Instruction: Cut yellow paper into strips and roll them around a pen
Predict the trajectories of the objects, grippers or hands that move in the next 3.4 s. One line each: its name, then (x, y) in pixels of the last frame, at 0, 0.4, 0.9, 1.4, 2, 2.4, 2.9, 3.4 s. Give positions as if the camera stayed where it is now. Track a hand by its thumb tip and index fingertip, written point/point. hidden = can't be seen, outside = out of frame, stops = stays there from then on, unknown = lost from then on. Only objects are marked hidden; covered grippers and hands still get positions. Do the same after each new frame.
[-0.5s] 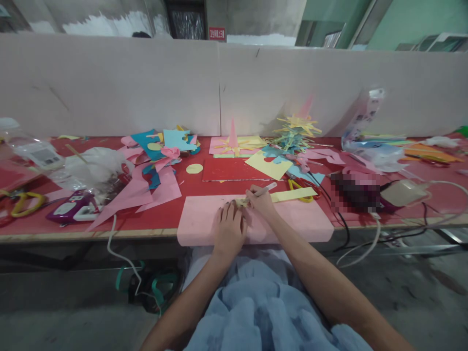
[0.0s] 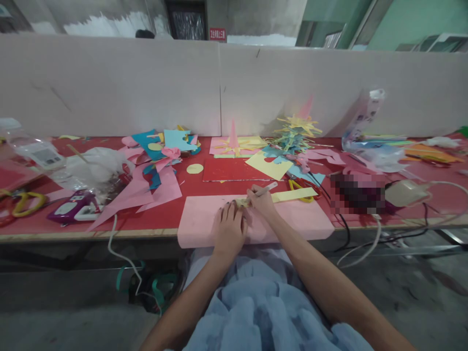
right hand: (249, 192)/(254, 197) (249, 193)/(255, 197) (249, 194)/(256, 198) (249, 193)/(256, 198) (247, 190)/(253, 199) (245, 186)/(246, 197) (246, 186)/(245, 197) (254, 183)/(250, 183)

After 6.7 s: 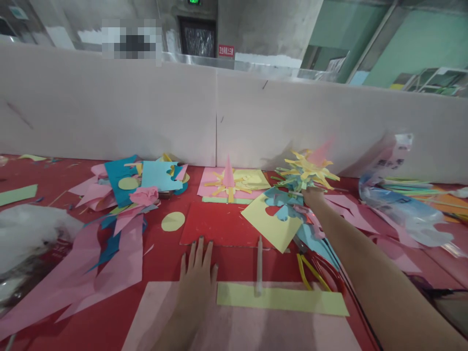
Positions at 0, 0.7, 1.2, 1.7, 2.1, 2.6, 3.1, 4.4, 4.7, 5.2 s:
blue pen: hidden (276, 209) (249, 258) (234, 248) (257, 275) (272, 299) (275, 305) (253, 299) (249, 299) (248, 305)
white pen: hidden (301, 202) (275, 260) (244, 254) (215, 238) stops
left hand: (209, 263)/(210, 243) (211, 263)/(211, 243) (229, 270)/(233, 255) (220, 261)/(222, 259) (234, 277)/(236, 277) (218, 314)/(221, 285) (221, 325)/(222, 295) (211, 324)/(218, 301) (210, 324)/(218, 304) (209, 328)/(219, 315)
right hand: (308, 196)/(306, 196) (278, 201)/(280, 203) (259, 245)/(260, 254) (243, 261)/(244, 252) (252, 263)/(241, 270) (262, 290)/(253, 292) (262, 299)/(254, 285) (240, 301)/(237, 291) (239, 287)/(233, 299) (229, 295)/(237, 309)

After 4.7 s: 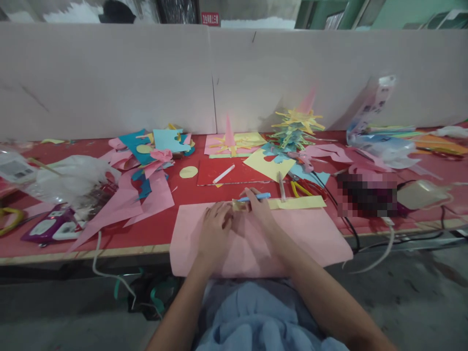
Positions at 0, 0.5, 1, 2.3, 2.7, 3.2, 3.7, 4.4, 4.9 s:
blue pen: (254, 198) (253, 201) (249, 203) (251, 200) (254, 199) (268, 194) (265, 182) stops
left hand: (228, 218)/(233, 209) (228, 221)/(234, 216) (225, 220)/(232, 219) (228, 220)/(233, 209) (231, 221)/(233, 207) (233, 220)/(234, 208) (232, 220)/(235, 208) (235, 227)/(249, 218) (231, 227)/(246, 215)
right hand: (246, 188)/(243, 200) (239, 195)/(246, 205) (237, 200)/(245, 206) (240, 194)/(245, 203) (243, 192)/(244, 199) (272, 194)/(269, 183) (276, 197)/(277, 183) (299, 181)/(295, 179) unknown

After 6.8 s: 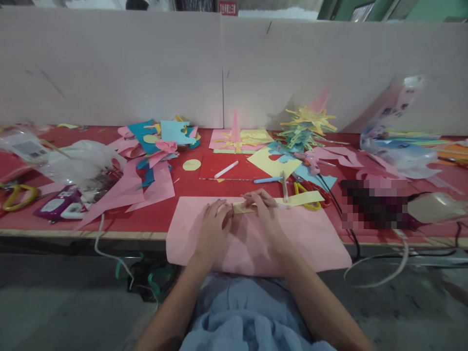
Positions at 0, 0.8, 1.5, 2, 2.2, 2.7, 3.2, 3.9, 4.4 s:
pale pink pen: (284, 187) (284, 187) (284, 187) (284, 187) (283, 180) (279, 174) (259, 197) (256, 198) (254, 198)
thin dark pink pen: (262, 205) (260, 204) (260, 203) (250, 188) stops
left hand: (228, 217)/(234, 209) (228, 221)/(235, 219) (227, 222)/(236, 219) (240, 223)/(239, 206) (241, 222)/(240, 204) (227, 213)/(232, 203) (221, 210)/(231, 206) stops
right hand: (254, 190)/(251, 200) (241, 199)/(249, 209) (243, 199)/(252, 209) (269, 188)/(268, 180) (283, 185)/(286, 177) (287, 176)/(286, 167) (246, 190)/(252, 202) (243, 196)/(251, 204) (243, 196)/(250, 205)

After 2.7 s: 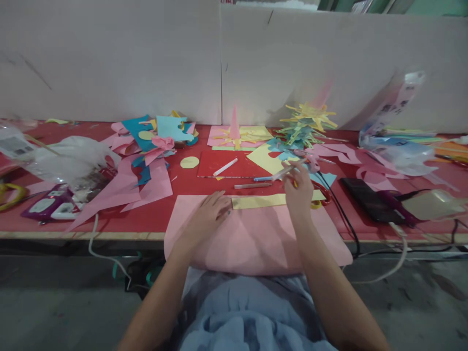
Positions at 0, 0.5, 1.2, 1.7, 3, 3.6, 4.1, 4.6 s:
pale pink pen: (282, 173) (258, 199) (252, 199) (250, 199) (261, 202) (267, 205) (313, 201) (304, 201)
thin dark pink pen: (252, 185) (252, 185) (252, 185) (252, 185) (252, 185) (252, 185) (257, 185) (236, 192)
left hand: (227, 212)/(232, 202) (220, 209)/(231, 205) (220, 209)/(230, 205) (220, 208)/(230, 205) (220, 209)/(231, 206) (220, 209)/(231, 205) (254, 187)/(251, 183) (230, 196)/(236, 189)
right hand: (289, 174)/(288, 165) (247, 189)/(252, 201) (244, 194)/(252, 203) (243, 195)/(251, 204) (265, 187)/(262, 190) (260, 185)/(251, 191) (300, 182)/(291, 188) (284, 186)/(280, 199)

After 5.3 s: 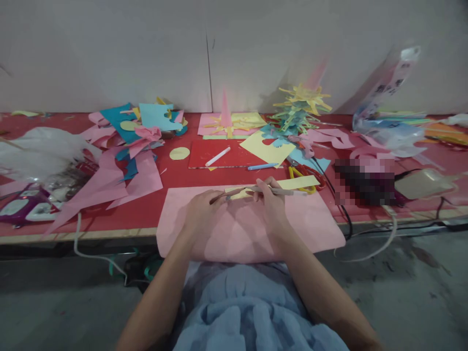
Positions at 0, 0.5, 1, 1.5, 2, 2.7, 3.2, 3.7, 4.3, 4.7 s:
right hand: (260, 179)/(264, 193) (261, 180)/(264, 194) (262, 180)/(268, 194) (261, 180)/(268, 193) (255, 187)/(262, 196) (254, 188)/(264, 196) (254, 188)/(264, 197) (255, 188)/(264, 196) (259, 185)/(266, 195) (255, 186)/(263, 195)

